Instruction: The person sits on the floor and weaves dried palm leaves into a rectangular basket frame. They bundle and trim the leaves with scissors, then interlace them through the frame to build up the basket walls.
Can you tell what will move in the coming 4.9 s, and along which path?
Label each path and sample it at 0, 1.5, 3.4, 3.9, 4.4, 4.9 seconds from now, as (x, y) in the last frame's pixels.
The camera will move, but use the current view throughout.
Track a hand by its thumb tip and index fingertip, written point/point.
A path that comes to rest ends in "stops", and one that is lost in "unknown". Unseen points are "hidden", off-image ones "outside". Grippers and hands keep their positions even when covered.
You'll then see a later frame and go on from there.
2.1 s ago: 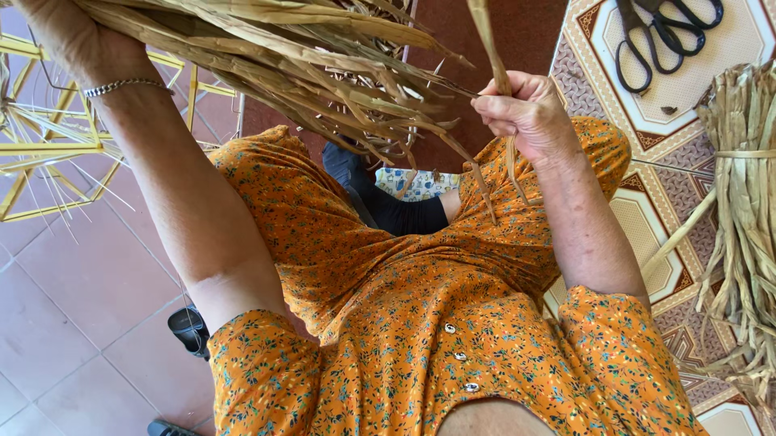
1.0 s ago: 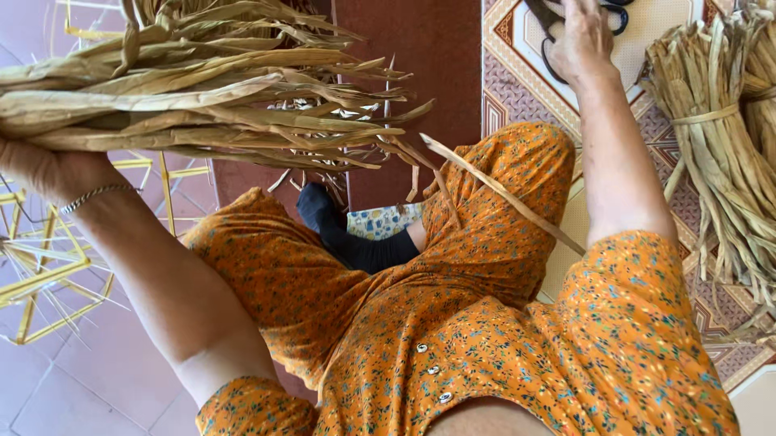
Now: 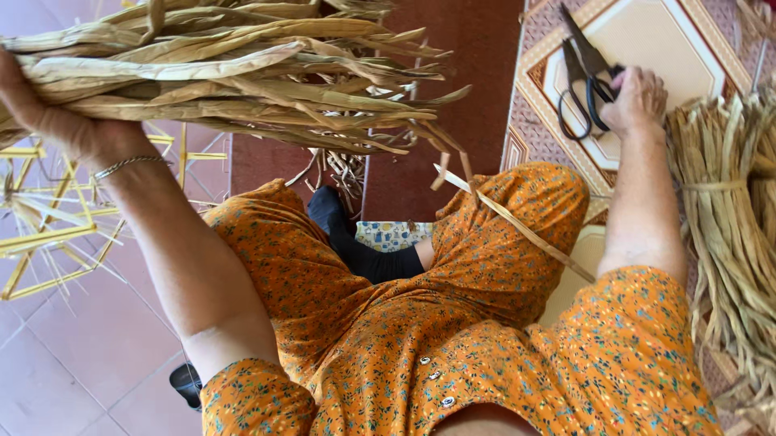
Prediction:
bundle of dried leaves: (182, 75) (174, 59) hidden hidden (216, 120) (297, 67)
thin dried leaf strip: (515, 223) (515, 223) (515, 223) (539, 184) (511, 35) (392, 81)
large black scissors: (597, 67) (404, 185) (507, 99) (533, 106) stops
left hand: (1, 67)/(18, 41) (10, 42)/(21, 13) unknown
right hand: (608, 105)/(614, 78) (465, 185)/(441, 140) (528, 116)/(526, 76) (488, 213)/(484, 198) (521, 48)/(513, 40) (336, 6)/outside

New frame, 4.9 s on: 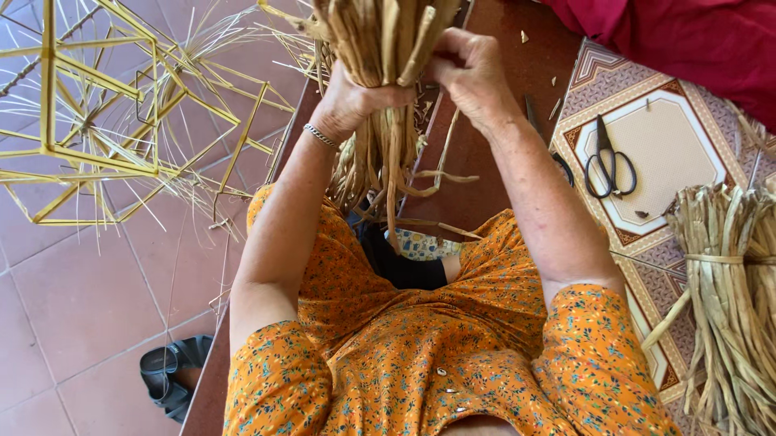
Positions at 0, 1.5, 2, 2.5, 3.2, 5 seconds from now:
bundle of dried leaves: (378, 97) (430, 186) (431, 192) (432, 198) (437, 196) (450, 177)
thin dried leaf strip: (449, 127) (510, 151) hidden hidden (509, 161) hidden
left hand: (408, 99)/(406, 64) (486, 177)/(499, 165) unknown
right hand: (421, 59)/(417, 53) (497, 173)/(499, 170) unknown

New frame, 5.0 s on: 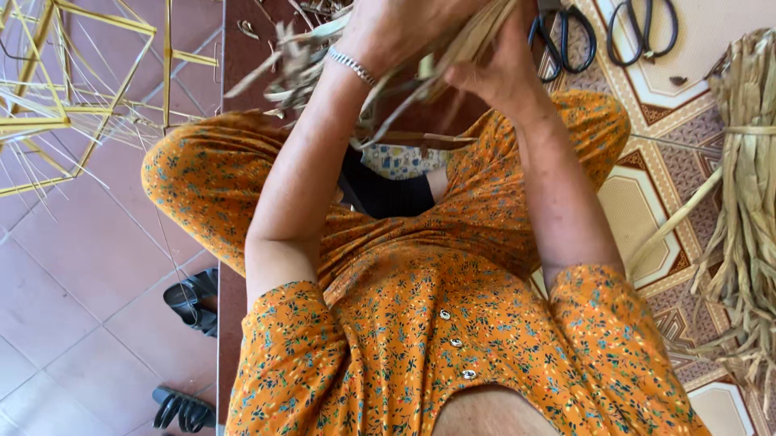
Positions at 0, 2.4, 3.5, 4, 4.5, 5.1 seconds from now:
bundle of dried leaves: (418, 55) outside outside stops
large black scissors: (558, 24) (558, 24) (558, 24) (558, 24) (568, 13) (646, 20)
partly woven rectangular basket: outside outside outside outside outside (400, 32)
left hand: (442, 20)/outside outside outside outside outside (124, 0)/(146, 44)
right hand: (456, 78)/outside (770, 200)/outside (641, 74)/(640, 56) (599, 57)/(603, 42) (555, 39)/outside (641, 46)/outside

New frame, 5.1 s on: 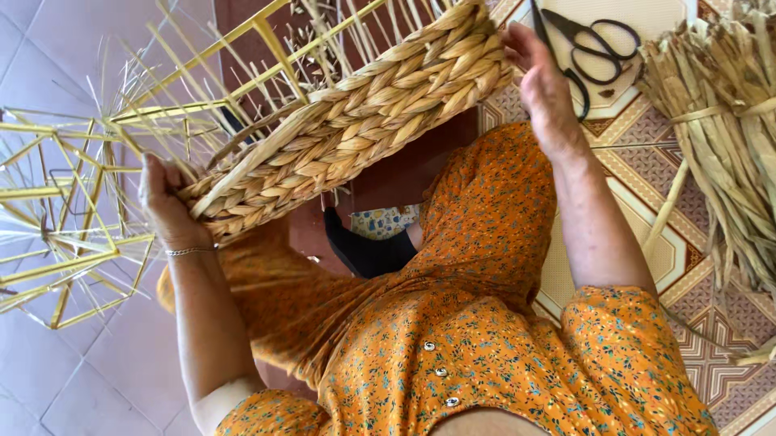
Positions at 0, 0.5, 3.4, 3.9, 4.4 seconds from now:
partly woven rectangular basket: (339, 121) (341, 136) (373, 118) (370, 115) (367, 113)
left hand: (143, 154)/(161, 178) (175, 176)/(194, 187) (246, 179)/(247, 179) unknown
right hand: (534, 77)/(523, 35) (518, 117)/(541, 72) outside unknown

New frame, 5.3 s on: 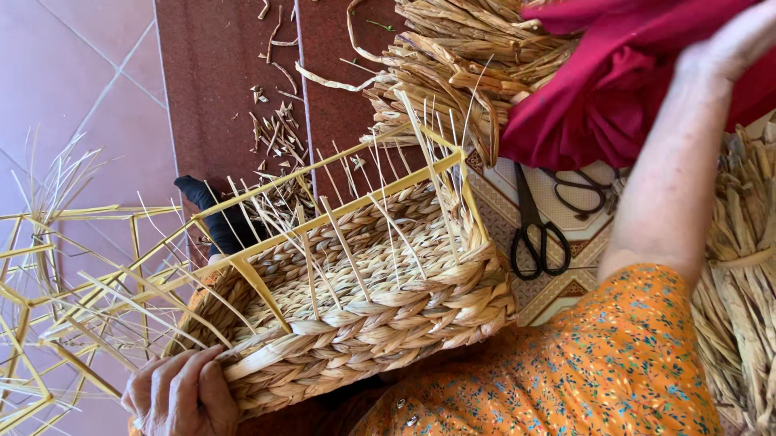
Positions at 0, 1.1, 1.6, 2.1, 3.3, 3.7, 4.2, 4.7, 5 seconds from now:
partly woven rectangular basket: (346, 285) (332, 290) (324, 286) (313, 288) (314, 338) (306, 363) (273, 417) (296, 394) outside
red cloth: (630, 85) hidden (676, 109) stops
loose bunch of dried leaves: (467, 67) (467, 67) (493, 83) (532, 106) (522, 259) stops
long dried leaf strand: hidden hidden hidden hidden (533, 173) (366, 376) outside (238, 422) outside
left hand: (207, 352)/(211, 347) (282, 392)/(231, 354) (266, 385)/(202, 341) (259, 388)/(194, 351) (279, 432)/(220, 411) (225, 421)/(195, 419) outside outside outside

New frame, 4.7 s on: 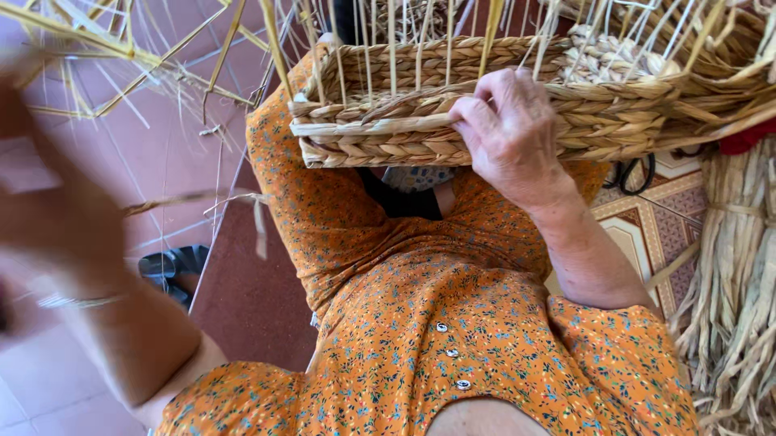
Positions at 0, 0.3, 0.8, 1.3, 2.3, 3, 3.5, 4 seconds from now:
partly woven rectangular basket: (485, 97) (480, 84) (468, 101) (443, 120) (479, 98) (471, 95) (476, 85) (480, 88)
long dried leaf strand: (388, 121) (427, 119) (405, 125) (348, 133) (312, 127) (376, 127) (371, 144) (317, 99)
left hand: (130, 112)/(135, 87) (438, 107)/(438, 99) (409, 155)/(418, 128) (307, 166)/(293, 160) (413, 84)/(395, 66) (352, 140)/(344, 117) (361, 165)/(348, 141) (339, 121)/(340, 101)
right hand: (449, 119)/(458, 109) (468, 133)/(471, 127) (459, 104)/(465, 100) (389, 107)/(395, 104) (441, 121)/(443, 104) (416, 117)/(438, 115) (436, 87)/(455, 84) (434, 114)/(428, 93)

